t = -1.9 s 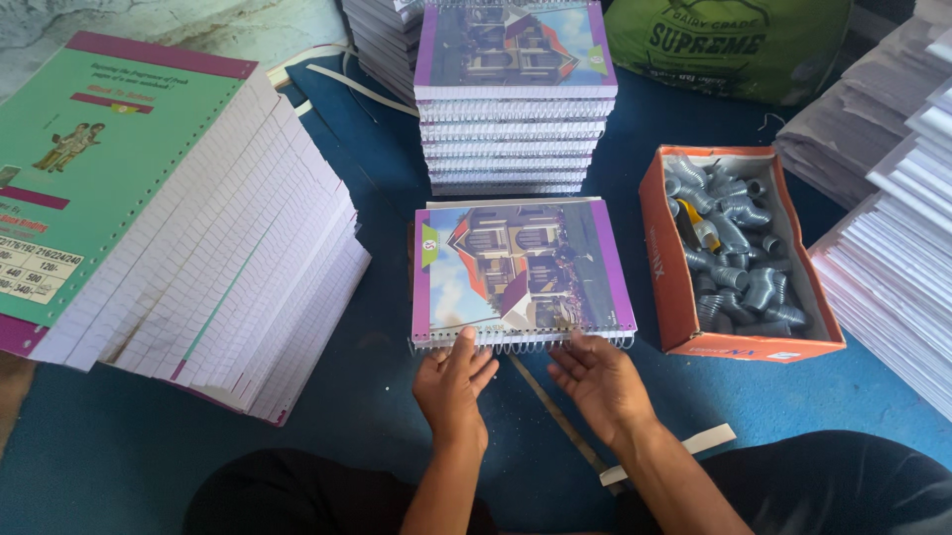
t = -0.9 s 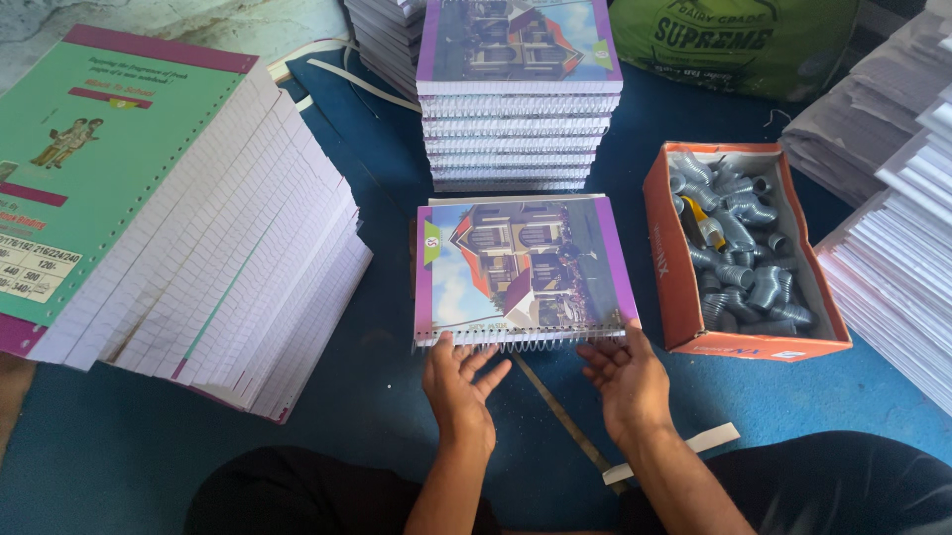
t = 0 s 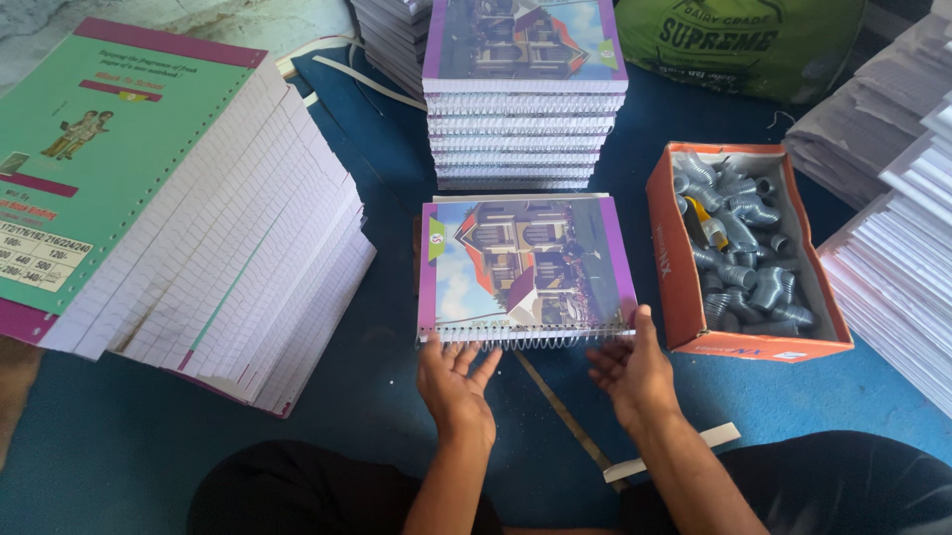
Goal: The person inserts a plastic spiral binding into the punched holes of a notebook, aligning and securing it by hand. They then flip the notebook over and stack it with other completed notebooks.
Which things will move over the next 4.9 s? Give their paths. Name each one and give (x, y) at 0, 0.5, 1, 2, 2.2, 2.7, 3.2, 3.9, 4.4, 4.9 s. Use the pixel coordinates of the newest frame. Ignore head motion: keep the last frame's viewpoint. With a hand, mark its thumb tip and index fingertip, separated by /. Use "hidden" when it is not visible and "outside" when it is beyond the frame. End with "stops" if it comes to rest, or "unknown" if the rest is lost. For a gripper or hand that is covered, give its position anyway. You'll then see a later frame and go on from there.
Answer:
purple spiral notebook with house cover: (527, 266) (525, 266) (526, 268) (535, 262) (554, 295) (538, 313) (532, 321) (526, 320) (536, 319) (521, 314)
left hand: (429, 332)/(450, 325) (456, 325)/(463, 324) (492, 327)/(477, 321) (447, 311)/(426, 275) (441, 311)/(414, 293) (437, 321)/(416, 303) (445, 325)/(403, 289) (446, 336)/(409, 286) (459, 319)/(438, 278) (655, 292)/(662, 244)
right hand: (645, 311)/(609, 333) (629, 312)/(606, 336) (602, 328)/(589, 327) (645, 320)/(654, 286) (683, 309)/(696, 284) (650, 317)/(658, 291) (615, 314)/(627, 284) (611, 313)/(617, 286) (619, 311)/(624, 282) (622, 311)/(624, 275)

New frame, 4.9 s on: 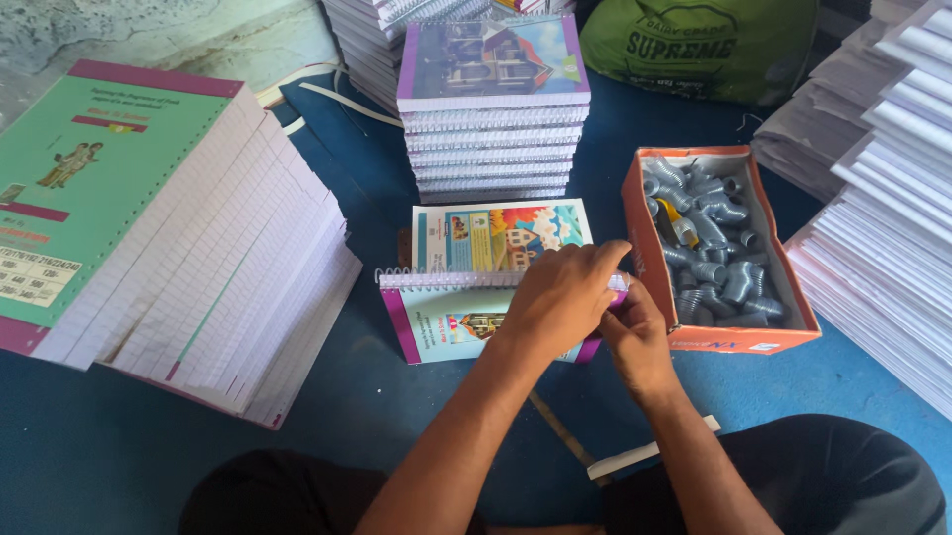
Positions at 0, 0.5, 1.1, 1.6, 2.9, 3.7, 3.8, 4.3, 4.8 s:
purple spiral notebook with house cover: (498, 315) (498, 314) (499, 315) (495, 313) (499, 312) (498, 313) (499, 313) (504, 315) (524, 328)
left hand: (620, 287)/(623, 242) (620, 281)/(614, 268) (615, 290)/(622, 271) (615, 291)/(620, 282) (620, 285)/(617, 275) (616, 294)/(613, 274) (618, 298)/(615, 278) (557, 295)/(555, 269) (545, 307)/(541, 271)
right hand: (596, 308)/(596, 275) (634, 290)/(621, 281) (631, 292)/(625, 291) (631, 291)/(622, 292) (642, 276)/(620, 274) (643, 277)/(631, 277) (639, 278)/(630, 276) (599, 319)/(602, 274) (615, 306)/(644, 269)

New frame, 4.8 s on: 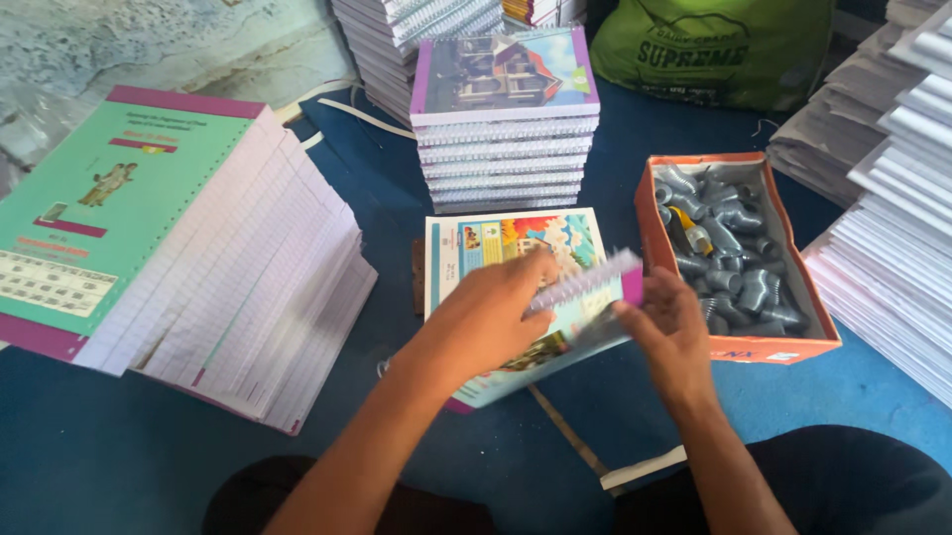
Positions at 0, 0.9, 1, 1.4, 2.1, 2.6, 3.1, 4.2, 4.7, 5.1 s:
purple spiral notebook with house cover: (533, 333) (568, 329) (580, 335) (592, 349) (522, 332) (527, 323) (510, 320) stops
left hand: (550, 312)/(546, 277) (516, 215)/(534, 177) (514, 255)/(571, 242) (551, 329)/(562, 304) (514, 334)/(505, 307) (533, 324)/(521, 299) (626, 300)/(625, 272) (628, 293)/(630, 277) stops
right hand: (624, 311)/(654, 274) (610, 324)/(576, 317) (614, 329)/(578, 325) (611, 341)/(571, 351) (598, 337)/(604, 292) (599, 322)/(603, 291) (621, 319)/(627, 276) (649, 296)/(637, 291) (643, 303)/(636, 303) (641, 302)/(636, 305)

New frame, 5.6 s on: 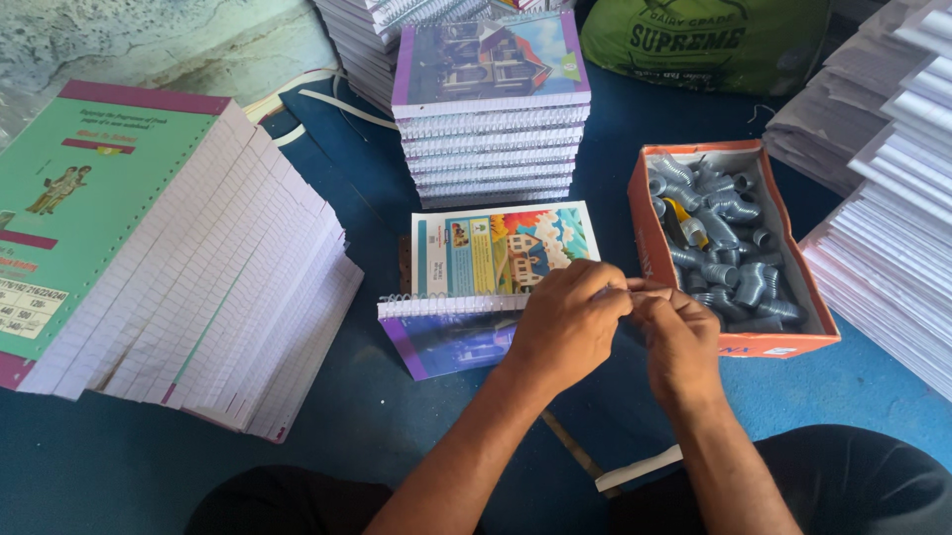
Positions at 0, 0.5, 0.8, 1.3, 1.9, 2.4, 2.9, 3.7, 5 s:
purple spiral notebook with house cover: (495, 330) (498, 330) (501, 327) (505, 331) (516, 333) (514, 338) (524, 304) (527, 250) (520, 232)
left hand: (619, 308)/(621, 311) (621, 313)/(631, 291) (622, 295)/(630, 267) (626, 314)/(621, 288) (444, 336)/(432, 293) (426, 348)/(417, 328) (415, 309)/(406, 285) (430, 259)/(416, 239) (563, 196)/(561, 170)
right hand: (646, 299)/(632, 305) (658, 291)/(637, 288) (649, 289)/(637, 290) (639, 294)/(630, 287) (614, 328)/(608, 278) (586, 337)/(602, 294) (610, 295)/(620, 271) (590, 261)/(598, 235) (618, 263)/(638, 232)

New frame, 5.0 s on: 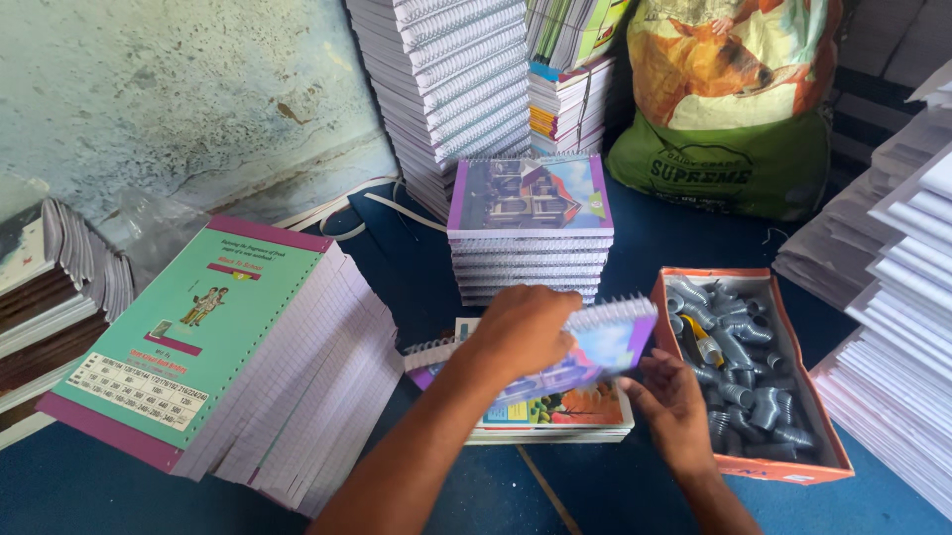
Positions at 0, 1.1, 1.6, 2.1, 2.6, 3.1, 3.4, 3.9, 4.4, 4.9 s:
purple spiral notebook with house cover: (538, 357) (519, 384) (545, 390) (549, 391) (548, 390) (547, 246) (537, 180) (532, 202) stops
left hand: (575, 339)/(574, 315) (457, 385)/(447, 371) (430, 377)/(448, 394) (458, 382)/(455, 404) (458, 385)/(459, 395) (444, 248)/(444, 253) (447, 186)/(450, 197) (451, 213)/(453, 222) stops
right hand: (627, 386)/(646, 355) (594, 407)/(593, 386) (619, 379)/(611, 368) (642, 385)/(633, 379) (634, 395)/(634, 380) (660, 244)/(645, 228) (622, 169)/(613, 158) (607, 192)/(599, 184) (602, 200)/(602, 189) (600, 198)/(597, 188)

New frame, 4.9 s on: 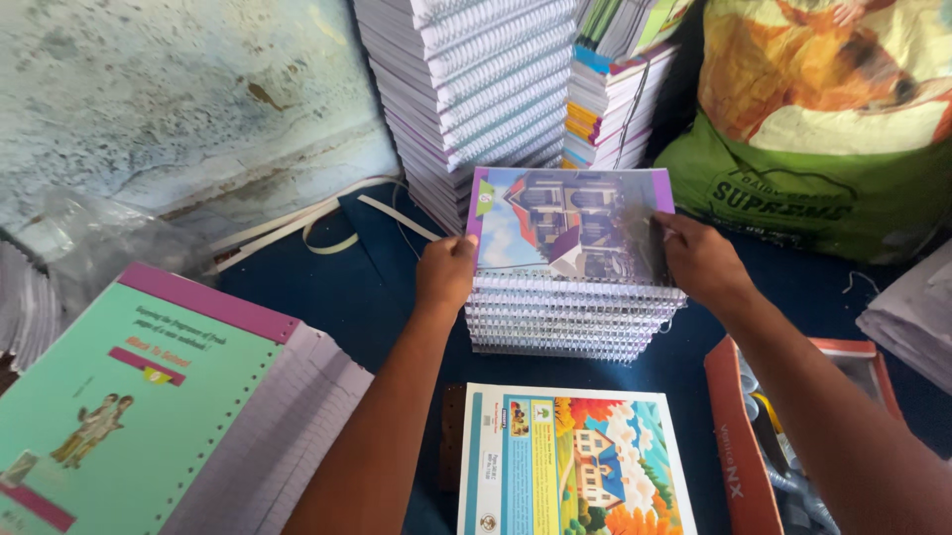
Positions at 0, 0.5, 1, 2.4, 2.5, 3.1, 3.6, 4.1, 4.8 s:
purple spiral notebook with house cover: (571, 230) (565, 210) stops
unbound punched notebook with green cover: (107, 432) (107, 432) (107, 432) (107, 432) (107, 432) (96, 411) (94, 411) (91, 421) (60, 435)
left hand: (471, 232)/(471, 252) (492, 394)/(492, 372) outside/(541, 512) (453, 452)/(449, 434) (400, 417)/(391, 392) (265, 394)/(223, 352) (255, 388)/(214, 352) (255, 392)/(219, 359) (224, 376)/(224, 367)
right hand: (665, 231)/(659, 213) (712, 324)/(721, 302) (629, 512)/(630, 497) (631, 515)/(624, 494) (632, 516)/(623, 494) stops

